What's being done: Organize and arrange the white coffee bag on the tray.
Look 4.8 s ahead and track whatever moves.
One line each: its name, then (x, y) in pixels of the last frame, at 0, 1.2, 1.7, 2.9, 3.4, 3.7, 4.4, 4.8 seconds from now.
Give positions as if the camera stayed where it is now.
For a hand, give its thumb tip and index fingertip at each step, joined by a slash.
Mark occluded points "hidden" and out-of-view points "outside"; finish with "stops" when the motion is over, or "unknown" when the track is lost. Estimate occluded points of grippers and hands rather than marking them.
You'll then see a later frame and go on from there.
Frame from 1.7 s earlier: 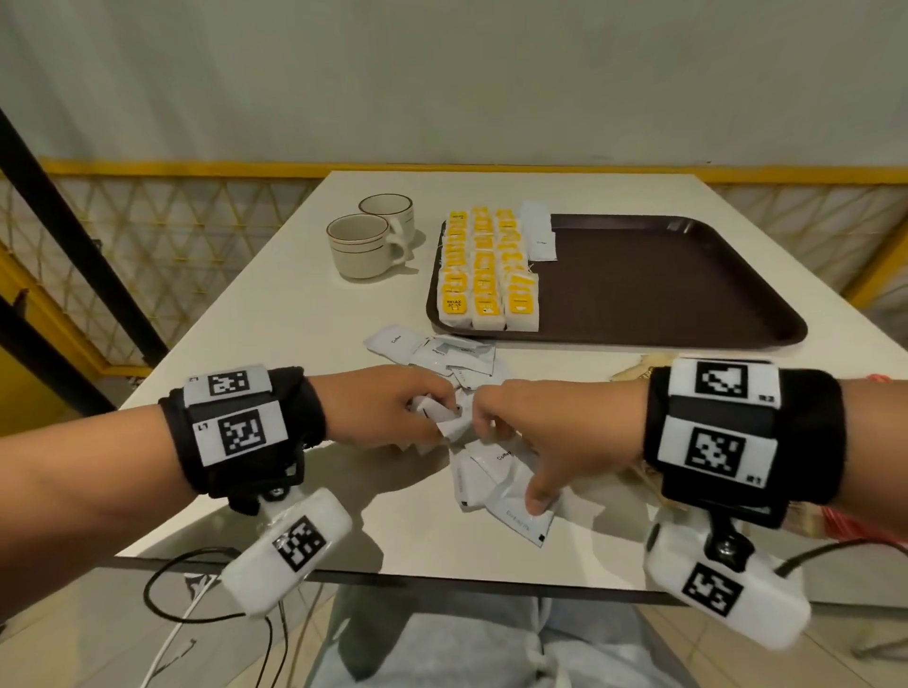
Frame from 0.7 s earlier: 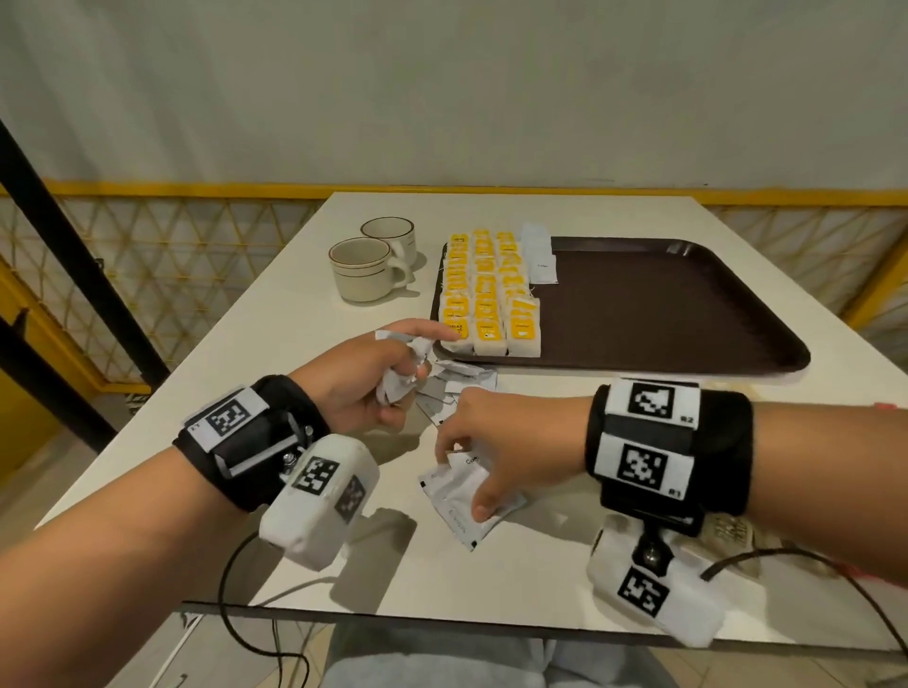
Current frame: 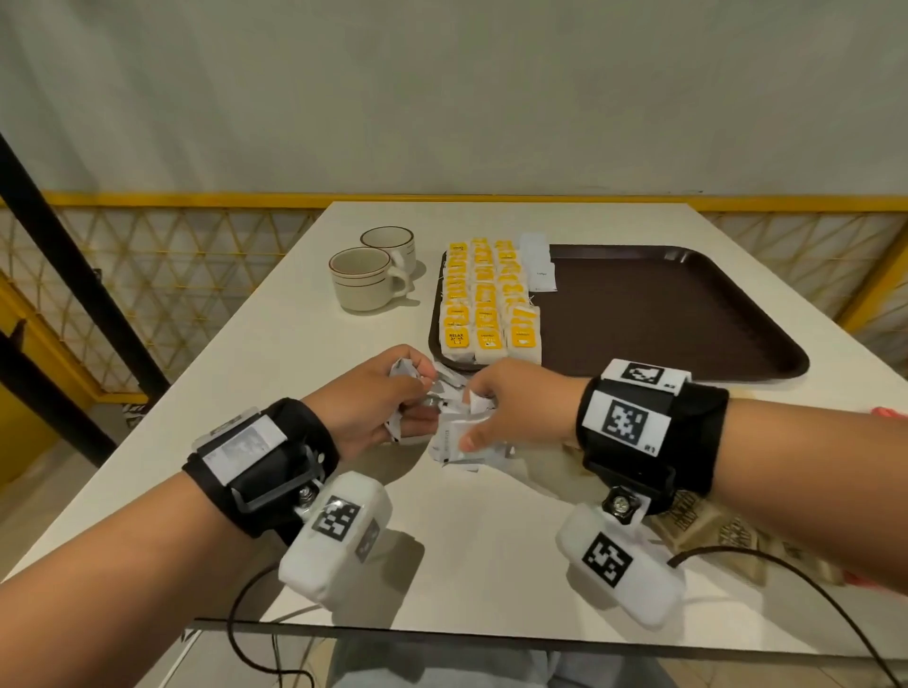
bunch of white coffee sachets: (460, 428) (567, 306) (535, 328) (566, 304) (548, 316) (540, 322) (556, 317) (545, 325)
left hand: (428, 386)/(433, 379) (519, 333)/(533, 286) (546, 331)/(559, 280) (513, 338)/(517, 317) (496, 333)/(514, 321) (533, 315)/(531, 284) (499, 300)/(500, 286) (513, 313)/(515, 307)
right hand: (455, 443)/(486, 422) (573, 306)/(588, 276) (542, 337)/(518, 309) (578, 312)/(560, 299) (565, 322)/(540, 311) (552, 326)/(529, 314) (570, 322)/(547, 308) (550, 325)/(532, 309)

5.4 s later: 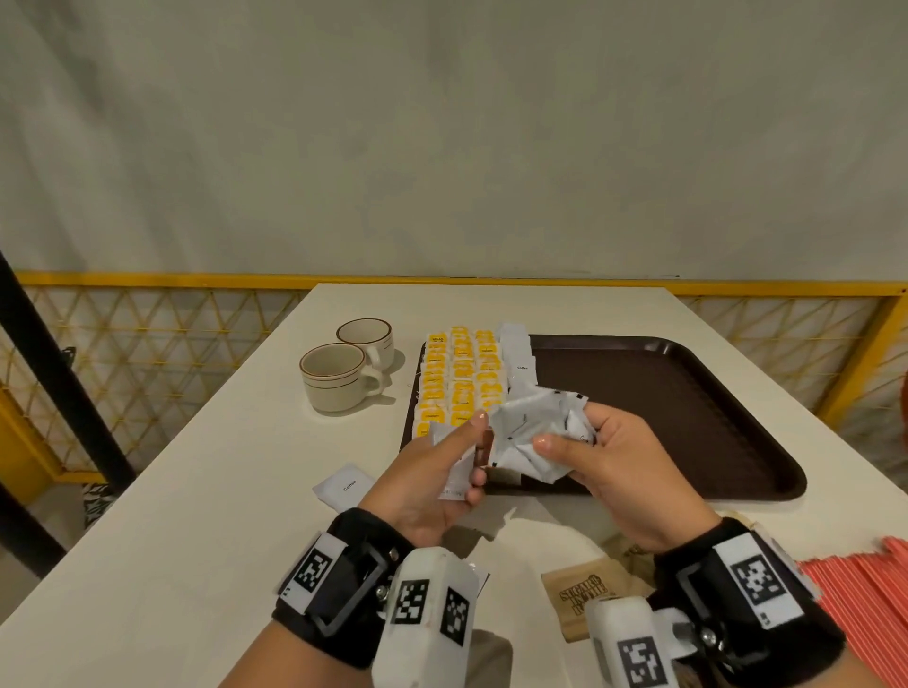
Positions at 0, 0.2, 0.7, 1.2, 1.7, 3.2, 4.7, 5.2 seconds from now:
bunch of white coffee sachets: (528, 434) (512, 451) (501, 454) (510, 468) (536, 443) (516, 439) (500, 438) (501, 442)
left hand: (481, 417)/(492, 431) (481, 430)/(486, 418) (488, 423)/(498, 416) (487, 418)/(499, 410) (468, 429)/(465, 416) (495, 435)/(500, 429) (447, 430)/(455, 390) (459, 398)/(451, 396)
right hand: (537, 441)/(527, 415) (522, 467)/(507, 440) (511, 481)/(495, 454) (519, 483)/(496, 459) (549, 459)/(524, 435) (524, 441)/(503, 431) (520, 452)/(495, 442) (514, 454)/(487, 443)

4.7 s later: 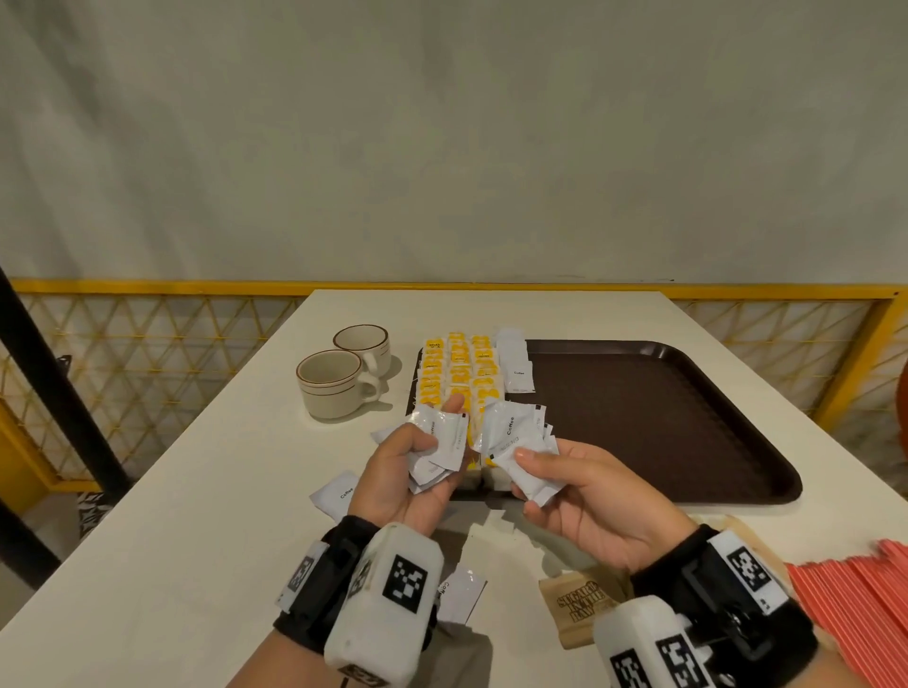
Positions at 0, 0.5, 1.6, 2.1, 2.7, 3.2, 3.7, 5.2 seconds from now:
bunch of white coffee sachets: (497, 444) (498, 448) (496, 455) (486, 473) (490, 469) (490, 462) (487, 460) (469, 483)
left hand: (443, 436)/(452, 396) (455, 404)/(447, 403) (483, 414)/(485, 404) (440, 399)/(468, 399) (484, 431)/(489, 407) (475, 434)/(475, 407) (482, 432)/(474, 393) (477, 416)/(493, 430)
right hand: (516, 458)/(491, 448) (510, 460)/(483, 449) (518, 474)/(507, 468) (506, 487)/(484, 480) (500, 477)/(476, 466) (508, 453)/(480, 445) (502, 458)/(491, 449) (529, 444)/(527, 428)

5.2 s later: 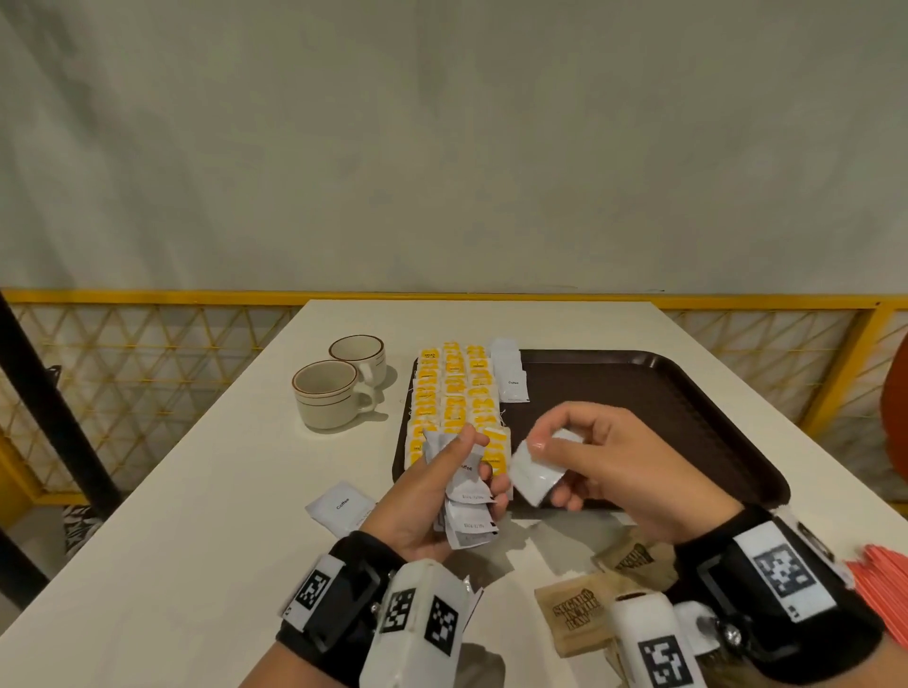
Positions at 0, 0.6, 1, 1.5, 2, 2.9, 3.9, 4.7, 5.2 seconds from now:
bunch of white coffee sachets: (465, 494) (486, 512) (482, 491) (468, 470) (482, 479) (453, 474) (542, 369) (540, 418) (539, 418)
left hand: (474, 426)/(489, 440) (507, 465)/(535, 464) (468, 425)/(516, 440) (493, 443)/(502, 436) (475, 429)/(512, 441) (474, 428)/(487, 430) (552, 340)/(572, 342) (498, 381)/(487, 366) (505, 376)/(496, 368)
right hand: (525, 454)/(523, 439) (486, 464)/(477, 433) (464, 543)/(446, 440) (473, 516)/(449, 417) (493, 481)/(490, 459) (523, 401)/(523, 384) (541, 361)/(516, 344) (537, 414)/(537, 416) (535, 410)/(542, 416)

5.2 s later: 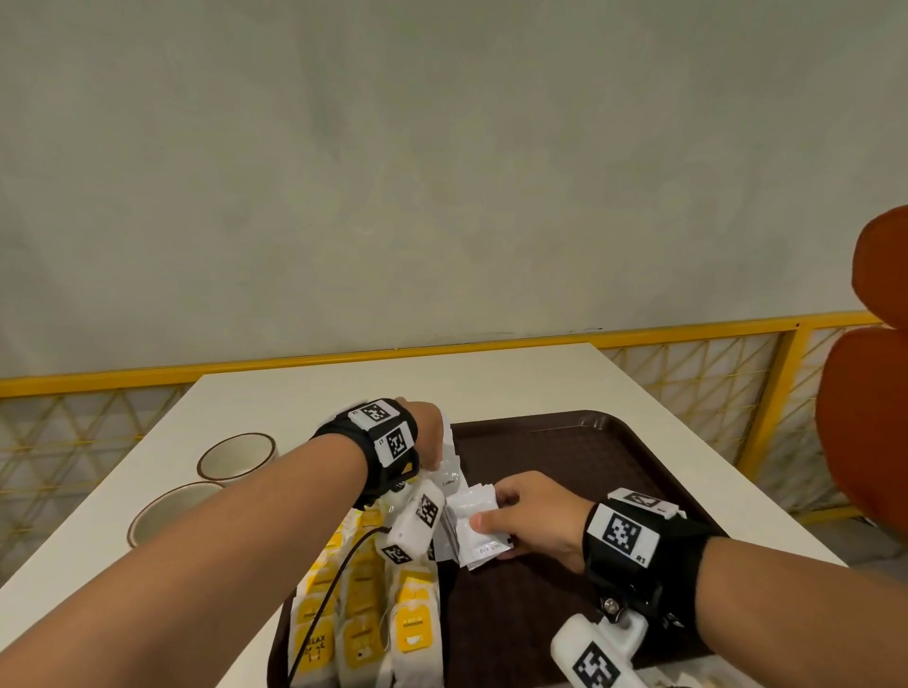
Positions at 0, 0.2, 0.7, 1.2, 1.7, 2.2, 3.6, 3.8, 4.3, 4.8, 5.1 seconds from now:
bunch of white coffee sachets: (477, 525) (476, 525) (475, 544) (469, 546) (473, 576) (471, 563) (458, 526) (458, 525) (457, 523) (458, 521) (450, 522)
left hand: (435, 465)/(423, 454) (438, 458)/(429, 448) (442, 488)/(427, 471) (433, 466)/(428, 468) (450, 510)/(461, 511) (438, 491)/(438, 479) (433, 497)/(423, 486) (435, 498)/(420, 489) (436, 484)/(422, 472) (431, 440)/(424, 440) (396, 434)/(422, 438)
right hand: (470, 519)/(482, 518) (469, 520)/(478, 518) (466, 539)/(481, 542) (469, 546)/(483, 523) (492, 581)/(500, 543) (465, 552)/(480, 523) (458, 517)/(472, 495) (456, 517)/(471, 496) (458, 522)/(476, 501) (470, 508)/(471, 511) (459, 516)/(442, 499)

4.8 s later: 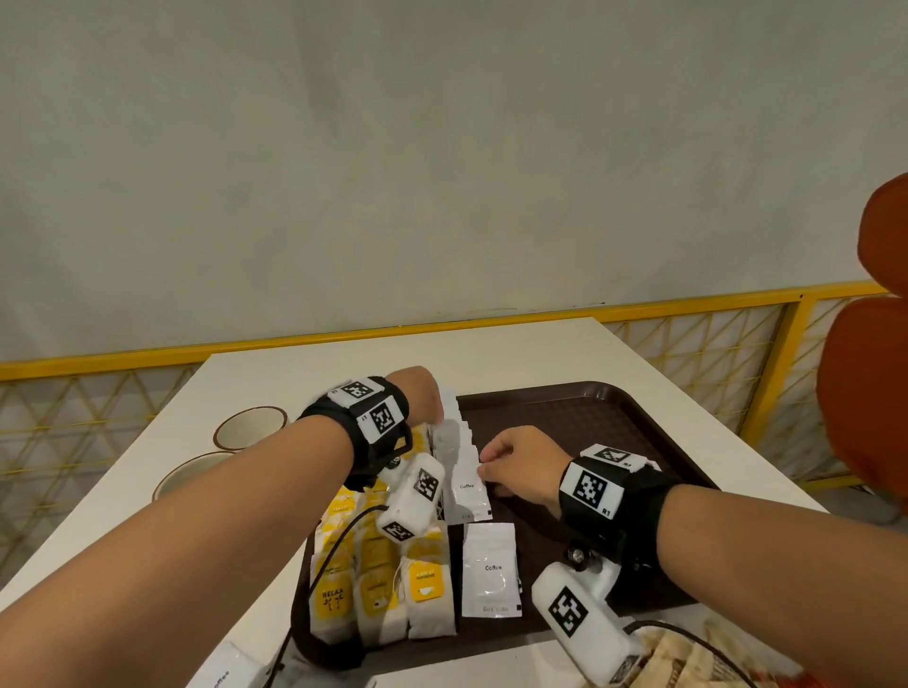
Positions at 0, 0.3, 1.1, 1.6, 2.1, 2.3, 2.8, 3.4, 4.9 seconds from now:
single white coffee sachet: (491, 570) (491, 570) (490, 569) (476, 527) (472, 541) stops
left hand: (438, 411)/(431, 411) (404, 405)/(428, 409) (450, 459)/(454, 459) (457, 483)/(451, 479) (446, 445)/(446, 442) (403, 428)/(406, 411) (359, 469)/(363, 455) (359, 467)/(365, 454) outside/(243, 617)
right hand: (477, 473)/(477, 475) (466, 481)/(449, 465) (488, 583)/(489, 513) (470, 545)/(469, 482) (484, 524)/(486, 468) (489, 563)/(471, 507) (483, 532)/(475, 476) (475, 503)/(472, 447) outside

